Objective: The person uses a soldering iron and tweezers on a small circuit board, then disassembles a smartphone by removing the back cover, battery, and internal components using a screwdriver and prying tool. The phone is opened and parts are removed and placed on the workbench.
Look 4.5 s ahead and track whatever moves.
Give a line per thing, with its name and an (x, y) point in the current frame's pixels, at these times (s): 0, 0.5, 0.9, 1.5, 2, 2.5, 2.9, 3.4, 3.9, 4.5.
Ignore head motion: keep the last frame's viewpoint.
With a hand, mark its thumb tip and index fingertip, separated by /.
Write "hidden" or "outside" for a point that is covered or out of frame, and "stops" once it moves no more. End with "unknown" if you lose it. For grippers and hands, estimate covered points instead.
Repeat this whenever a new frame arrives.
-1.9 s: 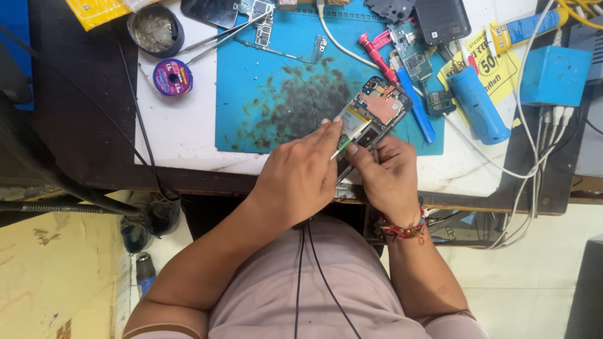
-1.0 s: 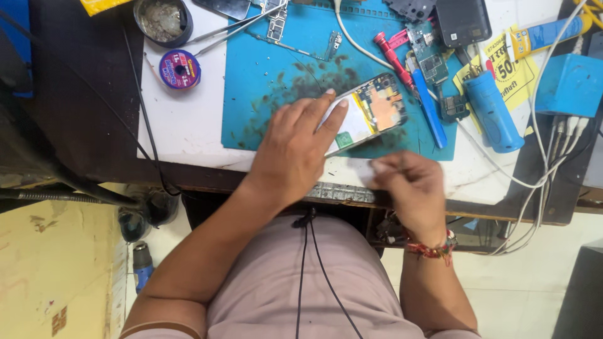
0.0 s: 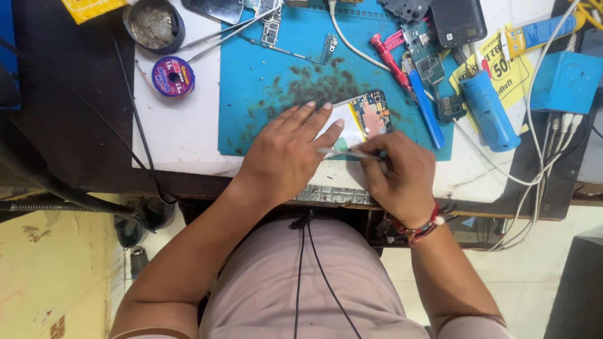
opened smartphone: (341, 128) (341, 129) (341, 129) (341, 129) (337, 138) (340, 131) (337, 129) (341, 127) (343, 117) (333, 119)
white phone battery with yellow edges: (341, 128) (340, 129) (340, 129) (343, 130) (330, 99) (322, 91) (311, 87) (315, 86) (319, 82) (290, 49)
thin metal prying tool: (351, 153) (356, 157) (339, 155) (346, 154) (352, 186) (337, 190) (336, 187) stops
left hand: (323, 146)/(340, 120) (322, 150)/(340, 122) (325, 147)/(340, 123) (321, 146)/(339, 122) (315, 116)/(320, 101) (317, 96)/(312, 90) (306, 83)/(308, 80) (323, 115)/(319, 76) (315, 107)/(318, 72) (270, 42)/(279, 36)
right hand: (361, 153)/(368, 141) (365, 148)/(368, 133) (373, 153)/(368, 141) (368, 150)/(380, 150) (367, 171)/(368, 167) (332, 166)/(339, 141) (329, 164)/(336, 139) (330, 165)/(336, 135) (328, 163)/(335, 129) (328, 165)/(334, 128)

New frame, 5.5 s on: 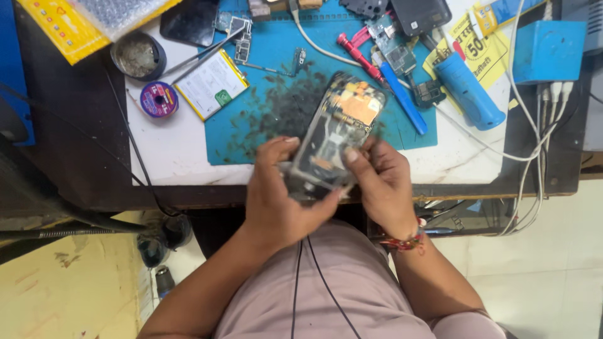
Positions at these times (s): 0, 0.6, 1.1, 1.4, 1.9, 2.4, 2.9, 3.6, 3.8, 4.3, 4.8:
opened smartphone: (336, 135) (306, 175) (291, 171) (298, 170) (304, 172) (305, 165) (299, 161) (281, 142) (296, 170) (308, 179) (312, 180)
thin metal prying tool: hidden (318, 176) (306, 257) (320, 260) (296, 221) (343, 285) (359, 293) (487, 171) (524, 136) (316, 169) (320, 177)
clear plastic film: hidden (307, 197) (292, 199) (296, 201) (297, 198) (306, 216) (307, 220) (557, 76) (585, 86) (570, 79) (570, 79)
left hand: (330, 186)/(288, 137) (304, 143)/(321, 119) (284, 130)/(301, 102) (296, 129)/(316, 102) (304, 130)/(326, 106) (300, 106)/(331, 88) (293, 103)/(323, 80) (251, 103)/(285, 66) (257, 118)/(312, 96) (275, 124)/(331, 119) (281, 123)/(334, 121)
right hand: (349, 156)/(342, 152) (329, 175)/(332, 160) (310, 217)/(307, 210) (317, 217)/(319, 208) (311, 194)/(307, 184) (333, 222)/(326, 230) (335, 233)/(332, 237) (491, 131)/(499, 119) (466, 125)/(470, 117) (315, 175)/(319, 160) (313, 181)/(320, 169)

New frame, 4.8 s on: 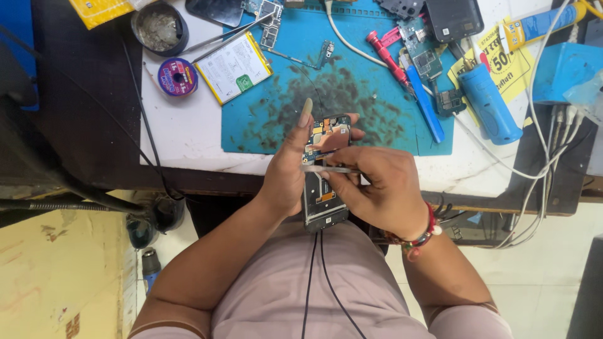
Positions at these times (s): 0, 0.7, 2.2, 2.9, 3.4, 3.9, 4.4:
opened smartphone: (325, 172) (328, 174) (311, 124) stops
thin metal prying tool: (334, 169) (330, 162) (379, 103) (406, 62) (425, 64) (523, 75) (417, 66)
red precision screwdriver: (389, 59) (389, 59) (389, 59) (453, 50) (472, 68) (577, 98) (575, 103)
left hand: (299, 114)/(350, 116) (307, 115)/(352, 118) (277, 142)/(266, 114) (335, 147)/(336, 126) (344, 140)/(344, 111) (374, 78)/(366, 71) (375, 85)/(356, 90)
right hand: (327, 174)/(335, 162) (327, 172)/(335, 159) (386, 122)/(394, 111) (445, 46)/(444, 44) (468, 68)/(461, 56) (558, 100)/(551, 80) (559, 110)/(550, 93)

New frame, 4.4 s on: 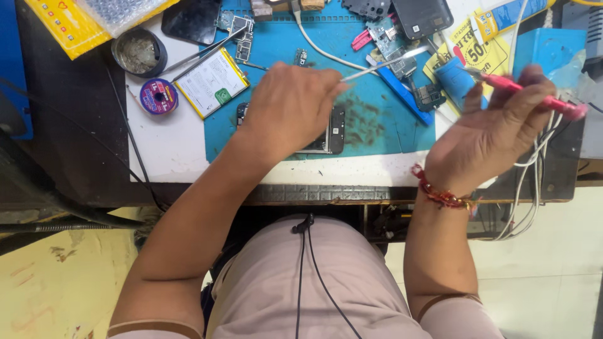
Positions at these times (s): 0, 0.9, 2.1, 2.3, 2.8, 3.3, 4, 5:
thin metal prying tool: (384, 64) (311, 62) stops
red precision screwdriver: (532, 94) (369, 101) (328, 107) (333, 105) (345, 98) (338, 97) (344, 92) (368, 102)
left hand: (345, 86)/(328, 91) (323, 159)/(320, 148) (320, 158)/(318, 146) (321, 158)/(319, 146) (320, 156)/(318, 143) (320, 155)/(317, 143) (321, 151)/(314, 139) (320, 137)/(317, 124)
right hand: (535, 98)/(526, 80) (362, 110)/(398, 88) (324, 110)/(323, 103) (325, 110)/(330, 100) (358, 102)/(367, 83) (353, 100)/(356, 77) (355, 99)/(360, 74) (386, 105)/(408, 84)

